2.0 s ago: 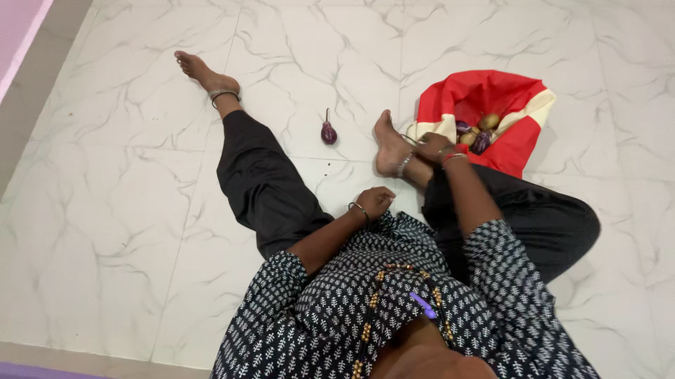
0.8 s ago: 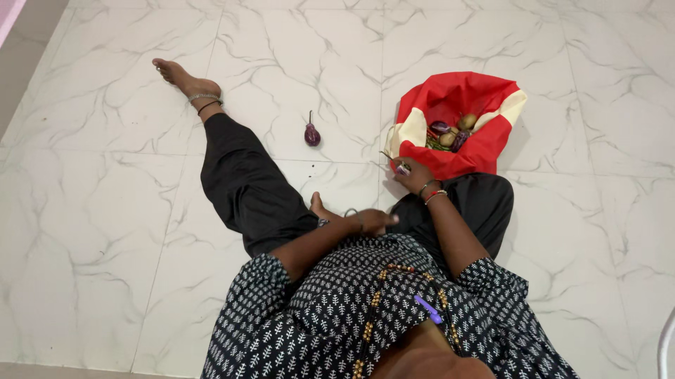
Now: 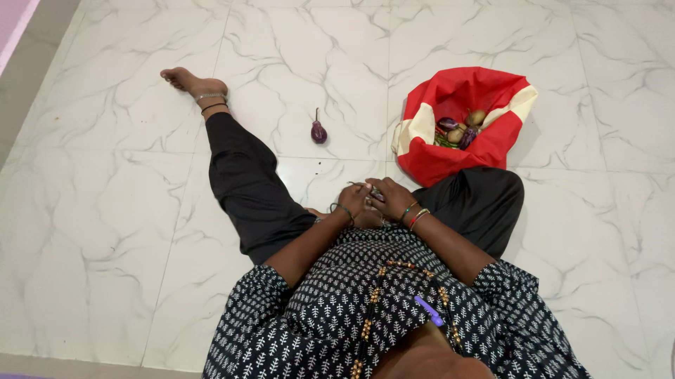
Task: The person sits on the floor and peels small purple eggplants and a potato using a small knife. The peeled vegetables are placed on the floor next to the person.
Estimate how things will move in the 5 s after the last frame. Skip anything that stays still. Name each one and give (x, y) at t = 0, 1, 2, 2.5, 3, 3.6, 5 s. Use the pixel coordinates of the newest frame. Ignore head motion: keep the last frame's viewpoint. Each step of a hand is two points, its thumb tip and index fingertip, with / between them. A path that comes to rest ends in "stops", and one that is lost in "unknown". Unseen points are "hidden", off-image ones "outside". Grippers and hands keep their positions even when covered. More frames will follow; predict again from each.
green checked cloth: hidden hidden hidden (371, 187) (372, 184) (376, 181) (382, 199)
left hand: (369, 184)/(373, 189) (370, 183)/(372, 186) (364, 181)/(367, 187) (379, 196)/(376, 186) (373, 191)/(373, 183) (373, 188)/(370, 177) (363, 188)/(372, 178)
right hand: (371, 202)/(368, 182) (372, 201)/(373, 175) (370, 199)/(364, 172) (372, 202)/(374, 175) (368, 202)/(369, 180) (375, 184)/(372, 180) (375, 187)/(368, 187)

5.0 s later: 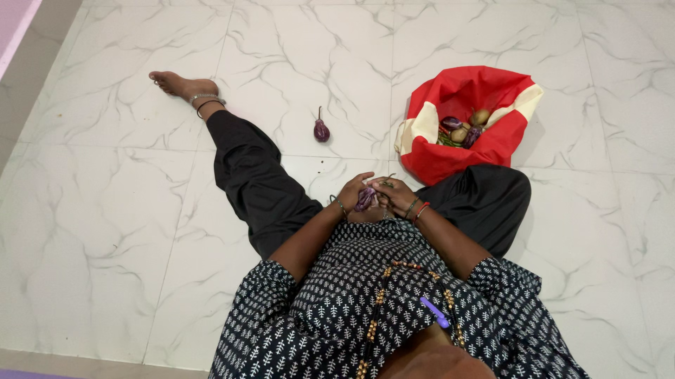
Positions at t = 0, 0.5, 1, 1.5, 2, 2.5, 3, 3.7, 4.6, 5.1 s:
small purple striped eggplant: (366, 197) (368, 197) (368, 188) (368, 187) (369, 187) (361, 183) (369, 184) (378, 181) (370, 189) (371, 190)
green checked cloth: (383, 197) (402, 172) (388, 182) (374, 178) (374, 176) (371, 180) (373, 179) (381, 178) (373, 185) (374, 189)
left hand: (363, 185)/(373, 175) (375, 187)/(379, 184) (374, 190)/(372, 181) (374, 191)/(366, 178) (379, 196)/(369, 178) (373, 191)/(360, 174) (374, 193)/(364, 177) (375, 192)/(370, 172) (361, 178)/(367, 180) (360, 180)/(363, 176)
right hand: (375, 184)/(368, 185) (392, 168)/(388, 171) (382, 182)/(381, 174) (375, 180)/(370, 168) (374, 179)/(371, 166) (368, 186)/(372, 167) (368, 189)/(372, 168) (370, 189)/(375, 169) (371, 199)/(369, 174) (368, 202)/(368, 176)

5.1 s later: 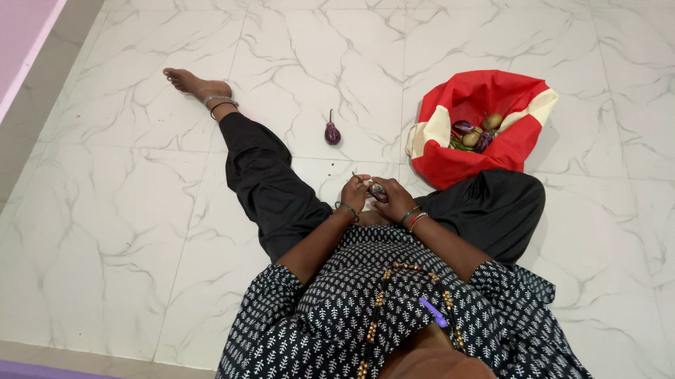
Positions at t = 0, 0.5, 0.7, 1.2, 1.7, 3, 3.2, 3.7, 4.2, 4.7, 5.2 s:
small purple striped eggplant: (378, 193) (378, 191) (377, 191) (381, 192) (387, 187) (385, 183) (385, 182) (373, 186) (370, 183) (364, 172) (371, 175)
small purple striped eggplant: (462, 127) (462, 127) (462, 127) (462, 127) (462, 127) (462, 127) (462, 127) (462, 127) (462, 127) (462, 127) (486, 118)
green checked cloth: (381, 191) (381, 195) (381, 195) hidden hidden hidden hidden (384, 186) (426, 140) hidden hidden
left hand: (367, 182)/(370, 178) (370, 180)/(371, 187) (369, 180)/(371, 185) (370, 181)/(371, 183) (374, 181)/(374, 180) (381, 182)/(377, 176) (381, 187)/(376, 175) (374, 176)/(371, 167) (368, 168)/(374, 161) (372, 180)/(367, 159) (374, 186)/(372, 161)
right hand: (375, 205)/(374, 178) (377, 200)/(373, 178) (377, 203)/(373, 178) (371, 202)/(374, 176) (395, 173)/(389, 179) (394, 174)/(388, 184) (393, 174)/(387, 184) (384, 180)/(381, 186) (428, 149)/(421, 128) (455, 165)/(457, 161) (469, 144)/(488, 128)

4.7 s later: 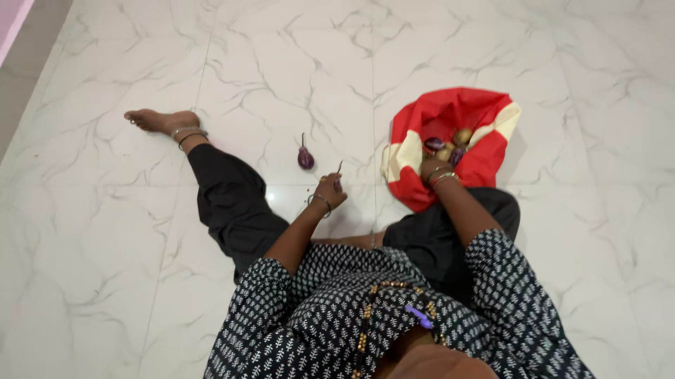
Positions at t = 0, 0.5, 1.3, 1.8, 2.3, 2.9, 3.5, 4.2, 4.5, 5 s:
small purple striped eggplant: (337, 185) (345, 188) (350, 181) (346, 169) stops
small purple striped eggplant: (433, 144) (444, 129) (438, 123) (391, 165) (347, 192) (349, 206) (346, 209) (337, 210) (341, 217) (341, 211)
green checked cloth: hidden hidden hidden (400, 175) (367, 206) (368, 191) (357, 198) (367, 198) (366, 198) (361, 206)
left hand: (346, 193)/(340, 172) (348, 199)/(345, 174) (358, 199)/(347, 167) (368, 185)/(366, 170) (352, 206)/(354, 192) (345, 197)/(342, 201) (348, 204)/(349, 196) (339, 197)/(343, 193) (351, 206)/(352, 200) (353, 206)/(354, 194)
right hand: (425, 174)/(426, 170) (436, 154)/(452, 137) (437, 136)/(449, 128) (397, 159)/(395, 150) (364, 192)/(362, 179) (365, 198)/(364, 182) (348, 215)/(355, 187) (366, 200)/(365, 183) (363, 199)/(366, 197) (362, 195)/(354, 196)

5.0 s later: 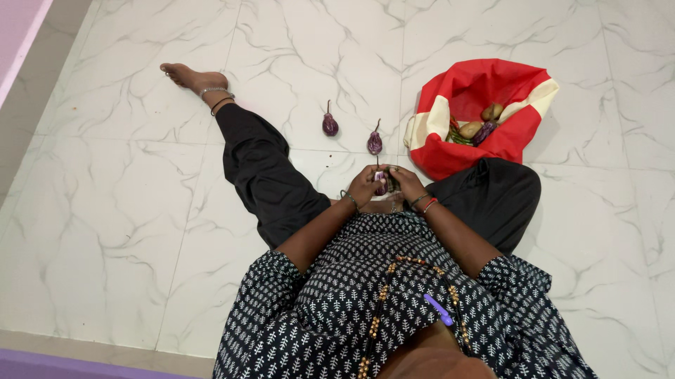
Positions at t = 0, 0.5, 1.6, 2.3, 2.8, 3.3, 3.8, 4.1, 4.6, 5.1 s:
small purple striped eggplant: (380, 183) (376, 193) (372, 192) (365, 179) (363, 178) (364, 178) (364, 178) (373, 190) (377, 197) (377, 183)
green checked cloth: (391, 181) (386, 179) (393, 175) (387, 184) (387, 179) (390, 181) (387, 174) (395, 179) (405, 177) (388, 180)
left hand: (382, 181)/(383, 169) (382, 179)/(385, 183) (378, 182)/(377, 187) (379, 183)/(377, 178) (377, 178)/(376, 176) (372, 180)/(378, 176) (379, 177)/(378, 173) (385, 182)/(385, 177) (383, 187)/(381, 180) (386, 192)/(379, 174)
right hand: (393, 170)/(384, 171) (383, 185)/(381, 167) (391, 175)/(392, 168) (385, 186)/(385, 181) (388, 180)/(385, 176) (395, 174)/(390, 174) (399, 165)/(391, 158) (398, 163)/(390, 158) (402, 175)/(399, 166) (391, 182)/(383, 173)

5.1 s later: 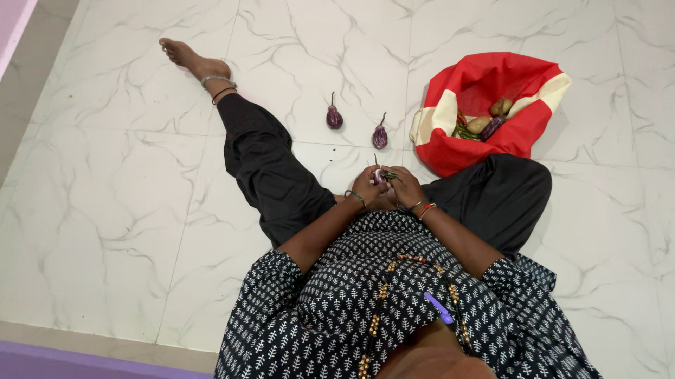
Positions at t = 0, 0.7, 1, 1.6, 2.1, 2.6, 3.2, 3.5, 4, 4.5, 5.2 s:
left hand: (387, 187)/(381, 169) (386, 184)/(372, 160) (392, 191)/(383, 163) (390, 189)/(379, 162) (387, 186)/(372, 160) (386, 185)/(373, 162) (389, 188)/(378, 163) (390, 187)/(380, 163) (388, 184)/(383, 165) (380, 170)/(381, 171) (380, 174)/(381, 174)
right hand: (393, 177)/(384, 168) (388, 179)/(381, 165) (389, 176)/(384, 162) (389, 176)/(383, 162) (388, 177)/(382, 164) (387, 178)/(381, 166) (390, 178)/(383, 161) (390, 176)/(388, 158) (386, 177)/(389, 159) (382, 182)/(386, 164) (381, 186)/(383, 166)

